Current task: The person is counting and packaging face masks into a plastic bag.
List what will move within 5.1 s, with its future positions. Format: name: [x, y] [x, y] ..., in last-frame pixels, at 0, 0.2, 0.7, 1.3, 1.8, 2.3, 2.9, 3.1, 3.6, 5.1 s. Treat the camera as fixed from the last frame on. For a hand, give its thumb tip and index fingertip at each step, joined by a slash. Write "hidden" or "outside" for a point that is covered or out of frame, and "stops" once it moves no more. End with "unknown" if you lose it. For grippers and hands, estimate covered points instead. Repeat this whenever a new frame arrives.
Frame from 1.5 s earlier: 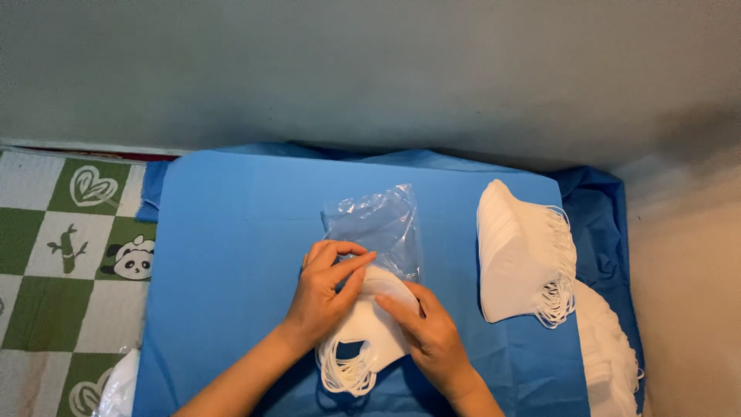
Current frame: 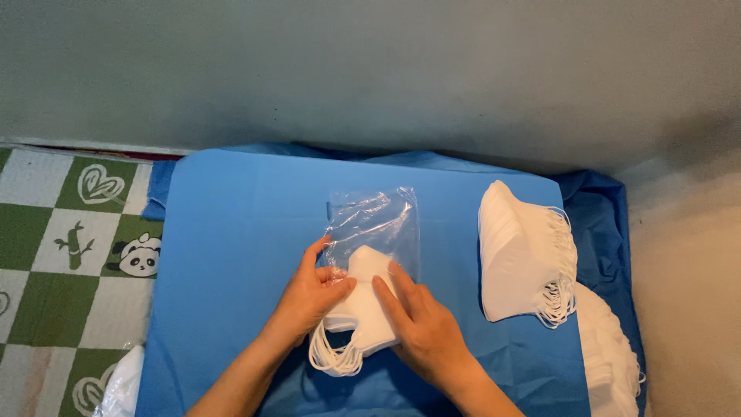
small stack of white face masks: [362, 307] [363, 302] [366, 291] [375, 270] [367, 251] [363, 246] [358, 245] [354, 244] [346, 230] [344, 236]
clear plastic bag: [373, 237] [373, 236] [373, 233] [371, 233] [358, 231] [357, 231] [356, 232] [352, 232] [345, 232] [341, 237]
left hand: [350, 284]/[329, 239] [344, 282]/[323, 242] [332, 284]/[325, 246] [335, 292]/[319, 245] [336, 307]/[323, 264] [331, 299]/[338, 289] [336, 305]/[347, 290] [339, 308]/[350, 293] [346, 313]/[354, 302] [330, 298]/[323, 253]
right hand: [390, 317]/[377, 279] [395, 302]/[380, 278] [398, 285]/[384, 265] [403, 276]/[374, 247] [386, 267]/[364, 232] [385, 260]/[368, 222] [356, 275]/[368, 223] [363, 269]/[365, 225] [356, 250]/[336, 215] [350, 317]/[348, 285]

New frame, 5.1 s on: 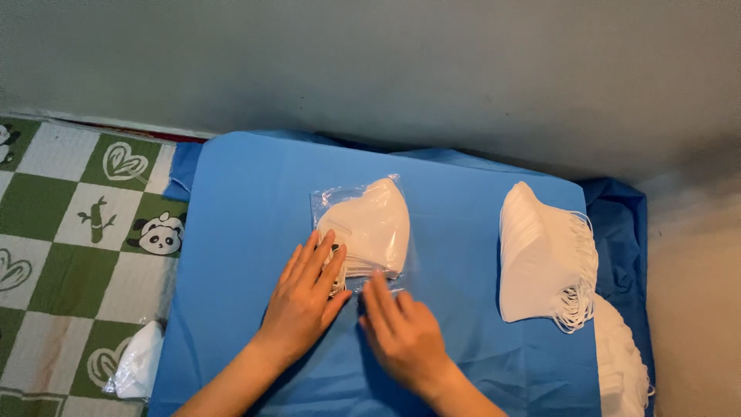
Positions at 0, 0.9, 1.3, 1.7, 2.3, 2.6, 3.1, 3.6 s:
small stack of white face masks: [365, 233] [386, 235] [387, 242] [386, 244] [383, 242] [385, 239] [382, 257] [371, 297]
clear plastic bag: [362, 234] [385, 244] [386, 249] [386, 245] [383, 242] [384, 239] [382, 260] [371, 299]
left hand: [347, 294]/[343, 248] [351, 268]/[358, 249] [358, 305]/[365, 281] [351, 300]/[349, 296] [343, 275]/[333, 273] [366, 270]/[336, 227] [359, 289]/[364, 269] [349, 341]/[358, 306]
right hand: [366, 315]/[367, 282] [357, 341]/[365, 303] [423, 335]/[411, 296] [422, 298]/[417, 289] [414, 271]/[418, 281] [417, 270]/[420, 277] [438, 294]/[431, 278] [427, 324]/[421, 335]

